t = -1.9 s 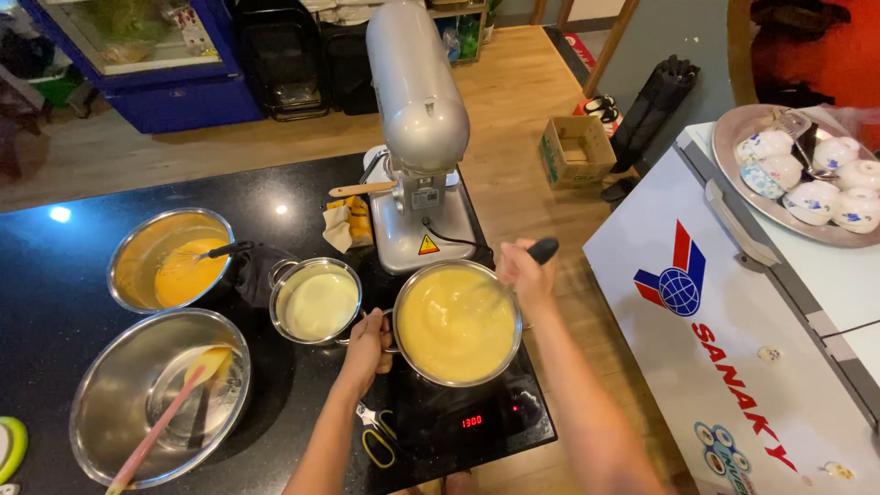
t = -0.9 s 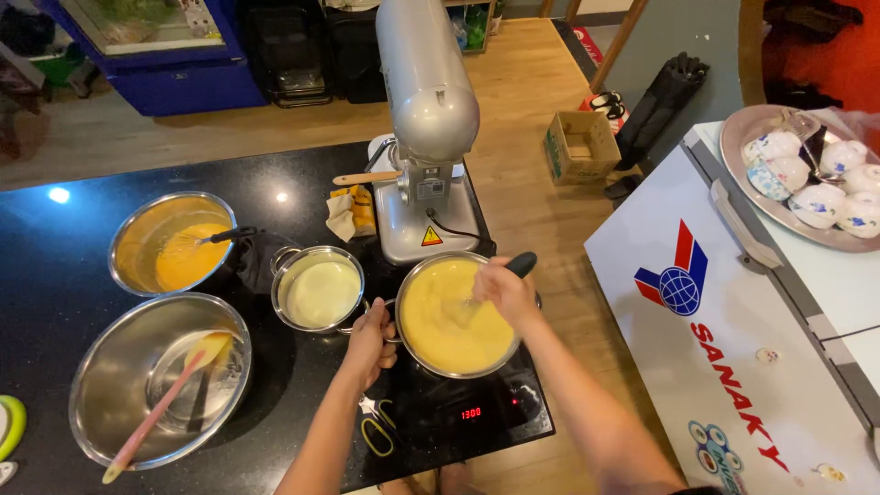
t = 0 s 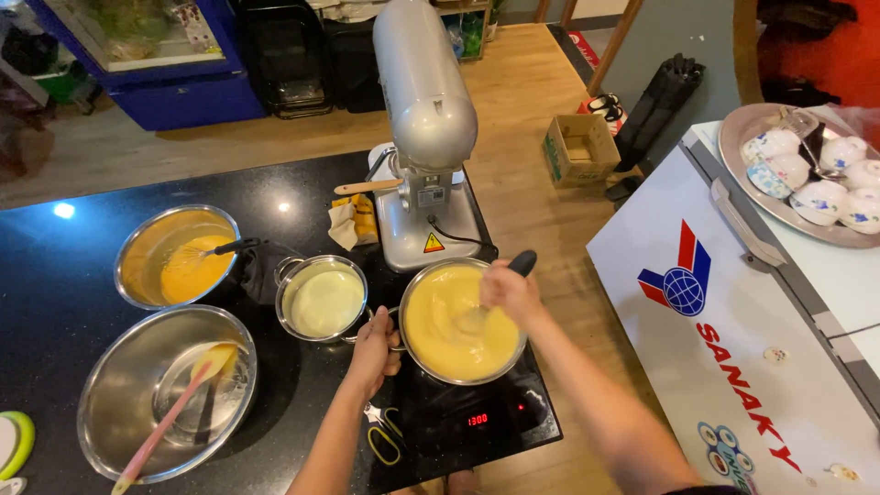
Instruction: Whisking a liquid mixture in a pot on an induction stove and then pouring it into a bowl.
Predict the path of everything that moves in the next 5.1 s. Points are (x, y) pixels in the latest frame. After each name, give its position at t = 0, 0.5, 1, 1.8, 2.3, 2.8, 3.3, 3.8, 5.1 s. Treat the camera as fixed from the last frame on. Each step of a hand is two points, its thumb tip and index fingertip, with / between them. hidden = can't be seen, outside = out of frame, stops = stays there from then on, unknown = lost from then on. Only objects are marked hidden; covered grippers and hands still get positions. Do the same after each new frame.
wire whisk with black handle: (495, 294) (492, 284) (510, 276) (495, 293) (493, 275) (505, 279) (491, 290) (499, 267) (498, 270)
right hand: (485, 275)/(502, 287) (493, 258)/(503, 269) (500, 243)/(511, 257) (482, 269)/(497, 280) (496, 251)/(510, 270) (488, 249)/(508, 266) (479, 271)/(501, 284) (494, 243)/(509, 262) (500, 242)/(493, 253)

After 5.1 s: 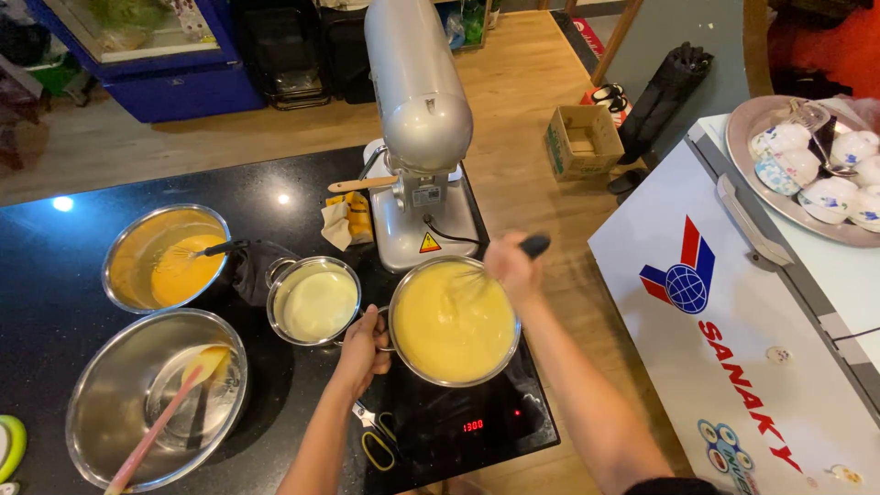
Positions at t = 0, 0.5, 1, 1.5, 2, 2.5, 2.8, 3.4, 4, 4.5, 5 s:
wire whisk with black handle: (495, 269) (506, 275) (490, 284) (499, 267) (503, 279) (489, 288) (485, 287) (480, 280) (485, 280) (501, 267) (490, 290)
left hand: (373, 305)/(378, 328) (376, 368)/(389, 385) (451, 441)/(453, 409) (371, 374)/(384, 369) (373, 318)/(378, 339) (374, 313)/(378, 334) stops
right hand: (497, 241)/(490, 251) (489, 247)/(504, 275) (475, 270)/(502, 283) (496, 240)/(515, 258) (488, 256)/(495, 273) (480, 267)/(501, 283) (476, 266)/(492, 277) (472, 259)/(489, 276) (480, 258)/(485, 280) (487, 238)/(507, 255) (482, 270)/(501, 283)

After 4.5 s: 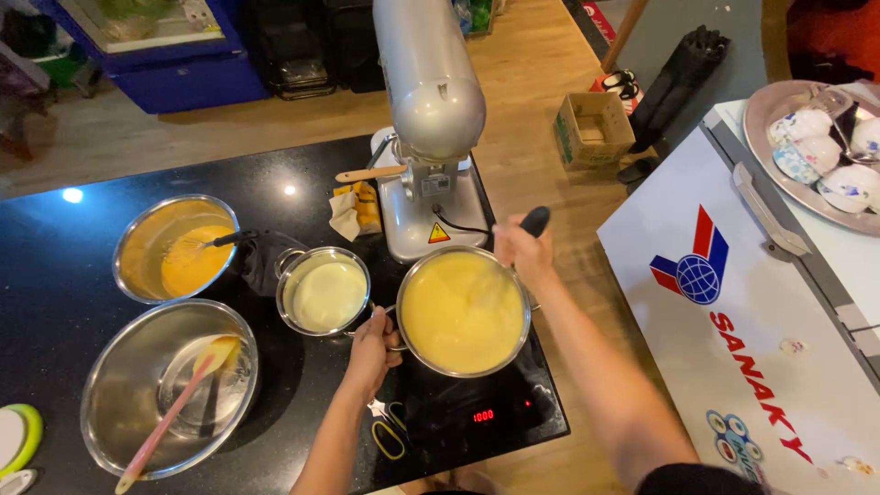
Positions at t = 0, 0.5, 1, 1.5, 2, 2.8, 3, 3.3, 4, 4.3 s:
wire whisk with black handle: (509, 260) (498, 284) (511, 254) (508, 279) (505, 259) (508, 265) (497, 281) (497, 281) (505, 274) (504, 263)
right hand: (494, 230)/(514, 247) (489, 263)/(508, 276) (501, 223)/(518, 238) (500, 257)/(517, 269) (502, 234)/(519, 247) (489, 235)/(510, 248) (488, 258)/(507, 269) (489, 256)/(506, 267) (490, 245)/(511, 252) (485, 234)/(503, 248)

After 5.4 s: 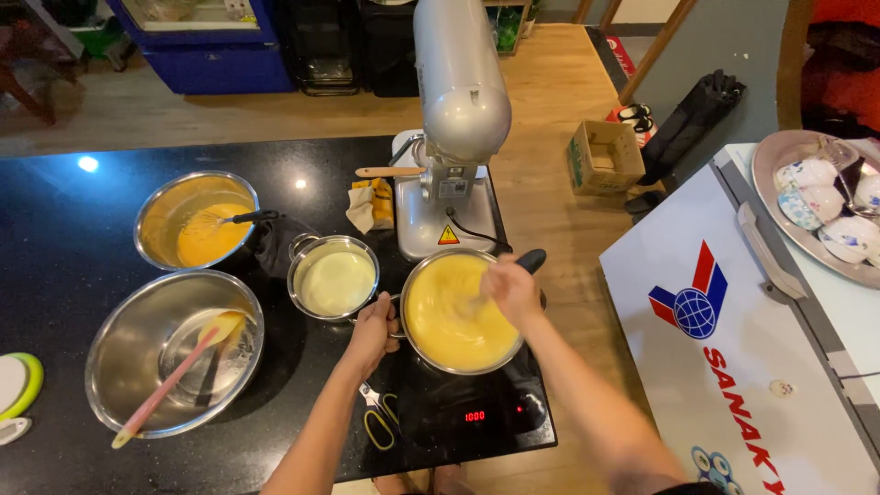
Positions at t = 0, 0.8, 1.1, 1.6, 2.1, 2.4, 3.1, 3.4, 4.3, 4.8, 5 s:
wire whisk with black handle: (495, 287) (513, 276) (510, 283) (498, 272) (511, 262) (510, 256) (498, 286) (500, 275) (505, 256) (514, 286) (497, 276)
right hand: (494, 264)/(512, 280) (496, 246)/(509, 268) (497, 267)/(516, 278) (496, 252)/(509, 259) (500, 232)/(518, 248) (500, 229)/(518, 247) (499, 257)/(512, 271) (500, 252)/(516, 267) (501, 229)/(514, 249) (500, 266)/(518, 279) (499, 249)/(508, 265)

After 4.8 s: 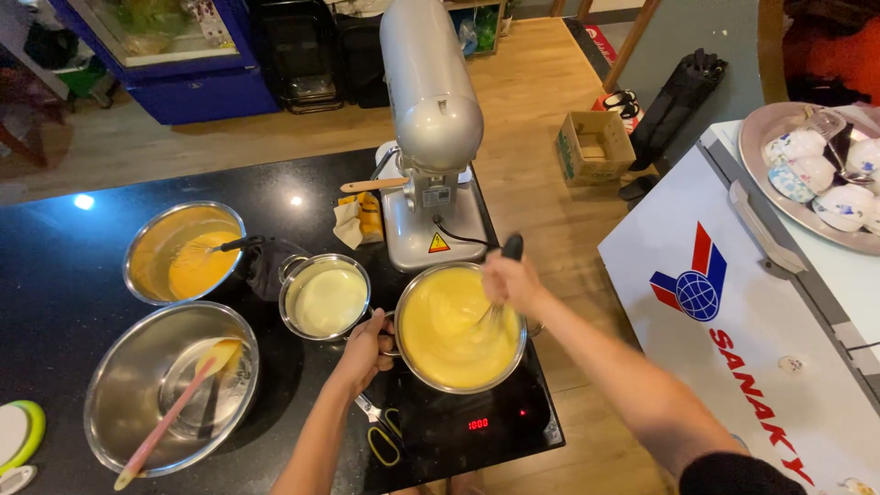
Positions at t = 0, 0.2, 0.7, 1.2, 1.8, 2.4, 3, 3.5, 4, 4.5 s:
wire whisk with black handle: (500, 287) (483, 279) (504, 283) (486, 270) (499, 278) (486, 280) (487, 281) (507, 275) (491, 290) (506, 259)
left hand: (379, 309)/(392, 330) (379, 309)/(394, 331) (376, 312)/(389, 332) (376, 312)/(391, 334) (375, 315)/(392, 334) (372, 315)/(388, 333) (378, 303)/(386, 324) (367, 318)/(374, 322) (373, 318)/(382, 312) (374, 322)/(382, 317)
right hand: (484, 269)/(504, 280) (482, 252)/(493, 268) (490, 264)/(503, 274) (481, 245)/(497, 264) (500, 246)/(509, 261) (483, 254)/(496, 269) (485, 254)/(502, 268) (485, 244)/(501, 262) (482, 265)/(507, 280) (499, 227)/(520, 247)

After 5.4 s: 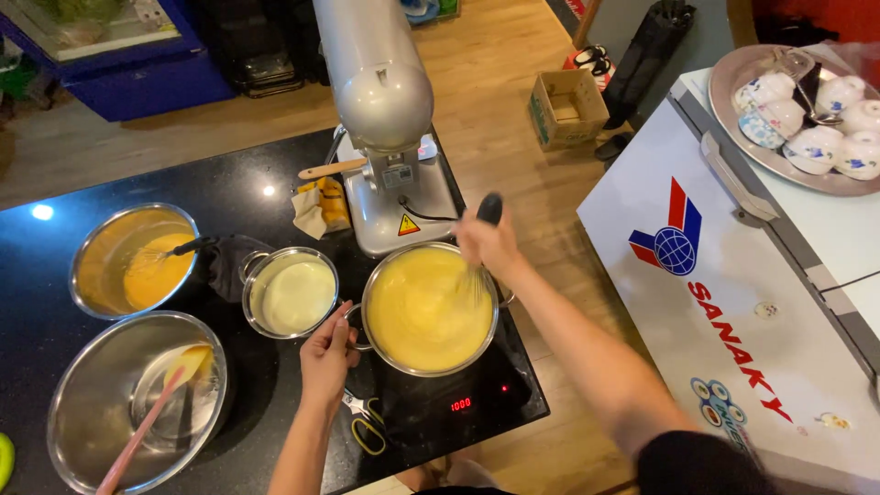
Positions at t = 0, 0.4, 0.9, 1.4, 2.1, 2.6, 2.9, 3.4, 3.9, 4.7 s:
wire whisk with black handle: (477, 253) (482, 251) (466, 255) (474, 266) (457, 245) (444, 263) (460, 245) (474, 267) (458, 279) (480, 261)
two-handled steel pot of yellow mixture: (430, 308) (430, 305) (430, 305) (435, 311) (436, 317) (421, 320) (423, 319) (423, 310) (422, 306) (429, 327)
left hand: (344, 319)/(349, 302) (333, 360)/(324, 354) (492, 406)/(488, 379) (384, 359)/(389, 385) (374, 353)/(378, 381) (358, 352)/(359, 383) (357, 347)/(357, 377) (354, 328)/(349, 357) (354, 327)/(355, 354) (322, 295)/(342, 304)
right hand: (451, 224)/(474, 246) (488, 218)/(505, 231) (447, 224)/(459, 244) (483, 236)/(483, 247) (443, 217)/(464, 237) (438, 233)/(454, 248) (447, 213)/(471, 236) (454, 237)/(472, 257) (448, 255)/(474, 267) (482, 231)/(496, 246)

